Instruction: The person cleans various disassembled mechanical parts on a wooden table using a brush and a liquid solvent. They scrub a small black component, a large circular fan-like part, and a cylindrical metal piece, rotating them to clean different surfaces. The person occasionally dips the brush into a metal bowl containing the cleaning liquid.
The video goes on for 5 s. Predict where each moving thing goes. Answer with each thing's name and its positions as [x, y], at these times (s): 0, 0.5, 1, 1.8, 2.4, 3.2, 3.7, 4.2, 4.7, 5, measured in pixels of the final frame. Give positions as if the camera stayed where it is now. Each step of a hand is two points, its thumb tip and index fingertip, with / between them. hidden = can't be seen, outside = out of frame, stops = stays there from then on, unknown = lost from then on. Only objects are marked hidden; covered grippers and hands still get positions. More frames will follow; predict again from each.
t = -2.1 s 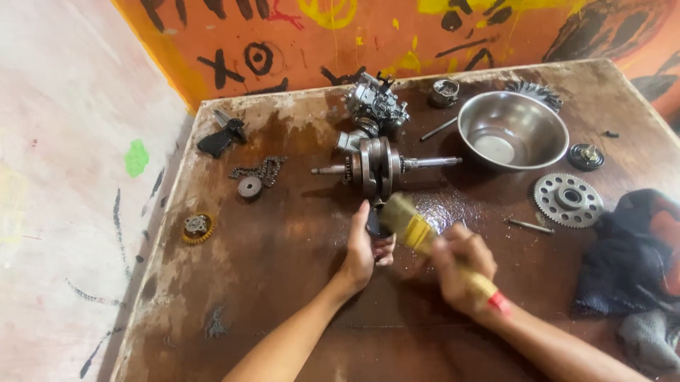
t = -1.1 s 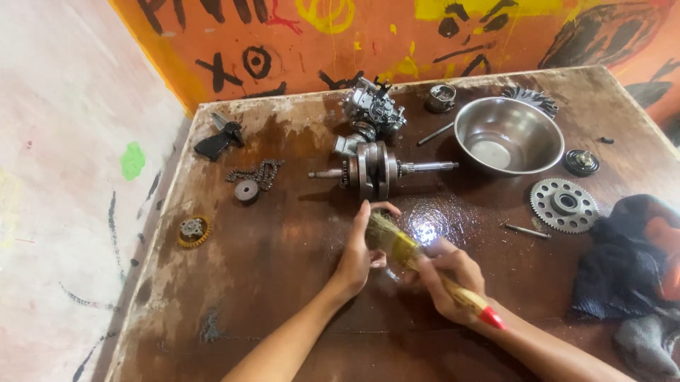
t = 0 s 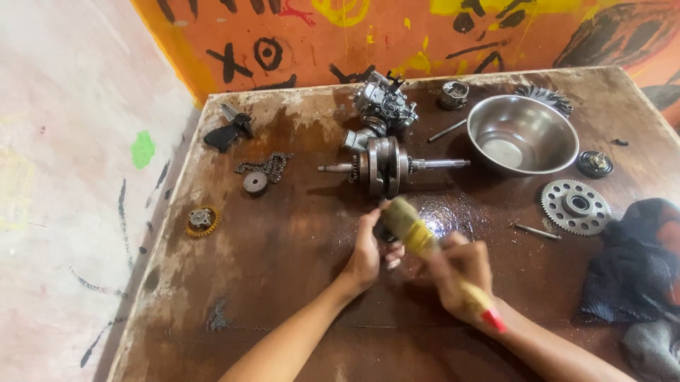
wooden paintbrush with red tip: [436, 255] [425, 262] [428, 263] [433, 261] [484, 204] [301, 126] [440, 21] [592, 104] [571, 103] [619, 61]
small round black part: [385, 228] [374, 229] [383, 225] [387, 222] [395, 224] [319, 166] [285, 140] stops
finned metal fan disc: [544, 99] [544, 99] [544, 99] [544, 99] [544, 99] [544, 99] [544, 99] [544, 99] [539, 91] [582, 7]
left hand: [371, 207]/[404, 226] [364, 209]/[391, 239] [364, 200]/[400, 215] [376, 204]/[401, 208] [400, 202]/[389, 209] [265, 140]/[262, 137] [375, 16]/[369, 18] [509, 80]/[492, 82] [519, 94]/[512, 87] outside
right hand: [437, 259]/[452, 254] [430, 261]/[443, 258] [434, 258]/[446, 256] [436, 254]/[449, 255] [474, 175]/[461, 176] [288, 139]/[287, 138] [406, 24]/[416, 36] [559, 98]/[566, 116] [554, 100]/[563, 107] [592, 11]/[585, 32]

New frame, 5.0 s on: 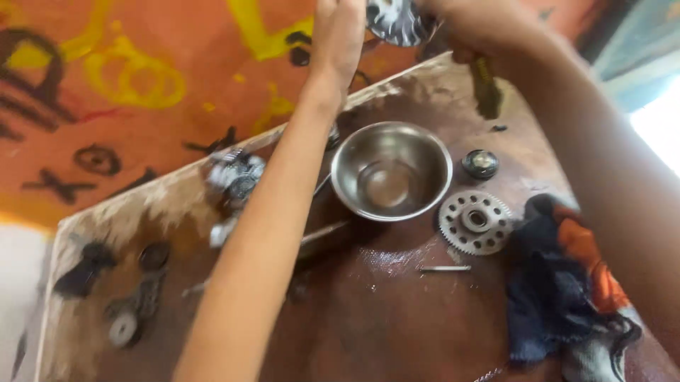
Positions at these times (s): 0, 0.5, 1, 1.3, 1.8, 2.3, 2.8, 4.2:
wooden paintbrush with red tip: [473, 53] [340, 358] [371, 349] [432, 230] [401, 150] [335, 346] [340, 368] outside
finned metal fan disc: [401, 15] outside outside [320, 366] [326, 341] [267, 376] outside outside
left hand: outside outside/[200, 304] [238, 372]/[279, 317] [290, 326]/[324, 279] [282, 308]/[326, 272] [226, 342]/[287, 302] [220, 350]/[266, 300] [214, 356]/[254, 302]
right hand: [423, 5]/[427, 29] [259, 343]/[294, 334] [333, 329]/[365, 329] [398, 207]/[423, 222] [388, 130]/[398, 143] [329, 330]/[343, 331] [344, 344]/[354, 354] outside

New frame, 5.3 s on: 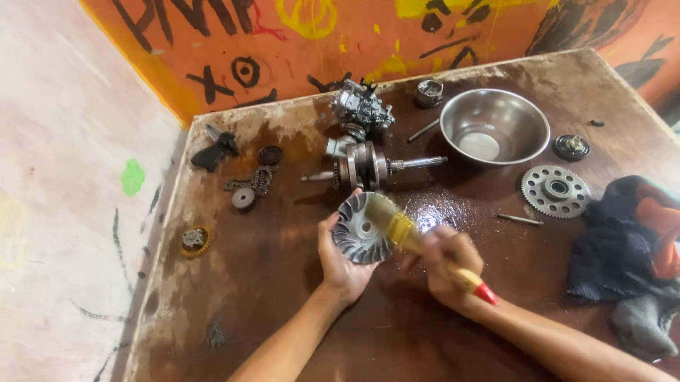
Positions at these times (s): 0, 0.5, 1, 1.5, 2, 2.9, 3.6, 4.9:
wooden paintbrush with red tip: [425, 246] [423, 246] [422, 248] [422, 245] [429, 235] [424, 251] [415, 279] [414, 265]
right hand: [414, 246]/[414, 245] [413, 248]/[422, 248] [415, 243]/[429, 251] [416, 245]/[422, 250] [435, 219]/[448, 217] [402, 251]/[409, 253] [403, 262]/[411, 267] [408, 248]/[413, 249]

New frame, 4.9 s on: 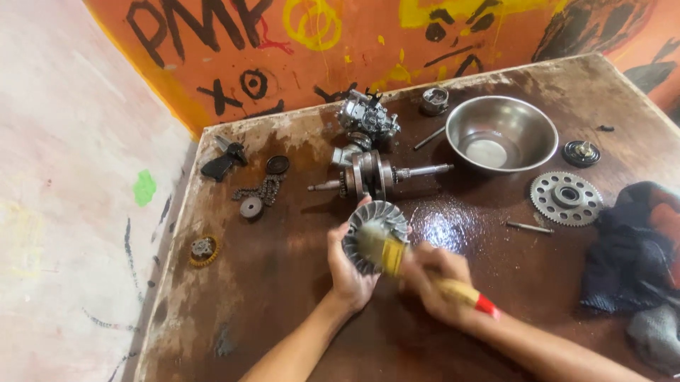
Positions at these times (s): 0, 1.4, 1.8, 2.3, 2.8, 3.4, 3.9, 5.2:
wooden paintbrush with red tip: [420, 271] [421, 271] [427, 246] [429, 244] [432, 247] [441, 238] [440, 244] [438, 242]
right hand: [414, 253]/[419, 255] [402, 272]/[411, 272] [415, 239]/[423, 242] [414, 242]/[412, 250] [418, 243]/[411, 245] [435, 228]/[444, 229] [431, 234]/[439, 238] [427, 241]/[438, 239]

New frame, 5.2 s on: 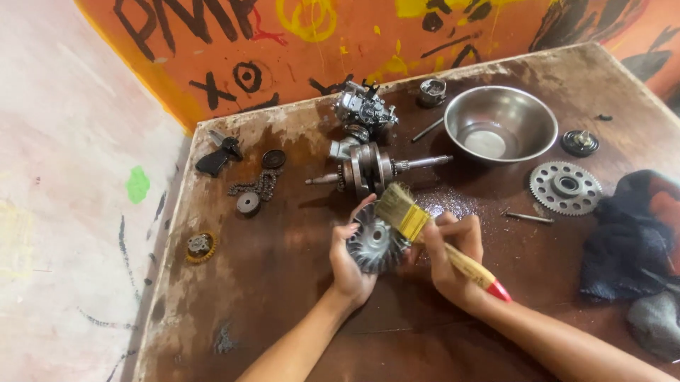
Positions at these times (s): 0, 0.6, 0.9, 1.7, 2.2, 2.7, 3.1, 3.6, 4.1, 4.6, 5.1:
wooden paintbrush with red tip: [436, 239] [420, 261] [420, 260] [430, 272] [423, 284] [420, 293] [426, 264] [422, 265] [421, 264] [419, 274] [425, 252]
finned metal fan disc: [377, 237] [372, 235] [373, 234] [367, 234] [368, 233] [371, 239] [370, 238] [367, 236] [367, 238] [367, 239] [364, 235]
left hand: [348, 223]/[373, 196] [344, 218]/[367, 192] [344, 220]/[370, 192] [334, 218]/[358, 184] [334, 214]/[373, 188] [338, 219]/[376, 194] [337, 218]/[377, 195] [334, 216]/[375, 196] [334, 214]/[376, 192] [332, 217]/[374, 196] [327, 217]/[368, 195]
right hand: [425, 237]/[436, 235] [419, 239]/[428, 239] [413, 245]/[420, 251] [413, 258]/[427, 260] [411, 263]/[422, 264] [408, 277]/[412, 282] [412, 259]/[420, 266] [407, 265]/[414, 265] [403, 267]/[414, 268] [403, 258]/[416, 257] [414, 235]/[423, 240]

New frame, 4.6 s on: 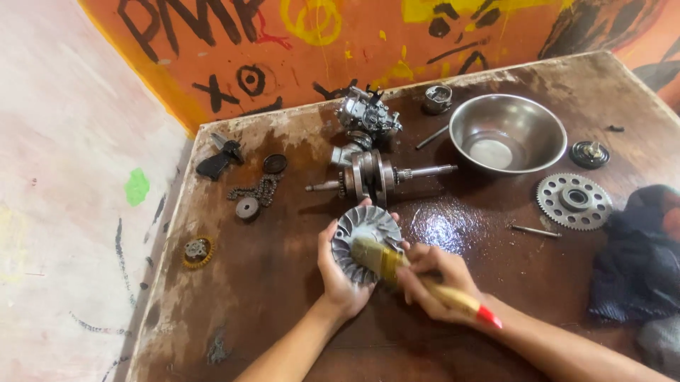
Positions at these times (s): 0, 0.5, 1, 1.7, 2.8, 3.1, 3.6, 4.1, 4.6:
wooden paintbrush with red tip: [420, 279] [426, 257] [439, 247] [456, 288] [436, 251] [431, 244] [419, 263] [425, 271] [444, 246]
left hand: [331, 220]/[374, 199] [326, 220]/[368, 197] [333, 218]/[374, 197] [339, 234]/[369, 207] [326, 220]/[369, 205] [339, 219]/[367, 201] [345, 218]/[373, 203] [332, 221]/[361, 201] [328, 222]/[356, 202]
right hand: [403, 263]/[417, 262] [415, 239]/[424, 244] [423, 243]/[433, 247] [440, 266]/[445, 270] [428, 246]/[442, 245] [419, 239]/[433, 229] [399, 263]/[407, 258] [415, 251]/[425, 256] [434, 231]/[445, 230]

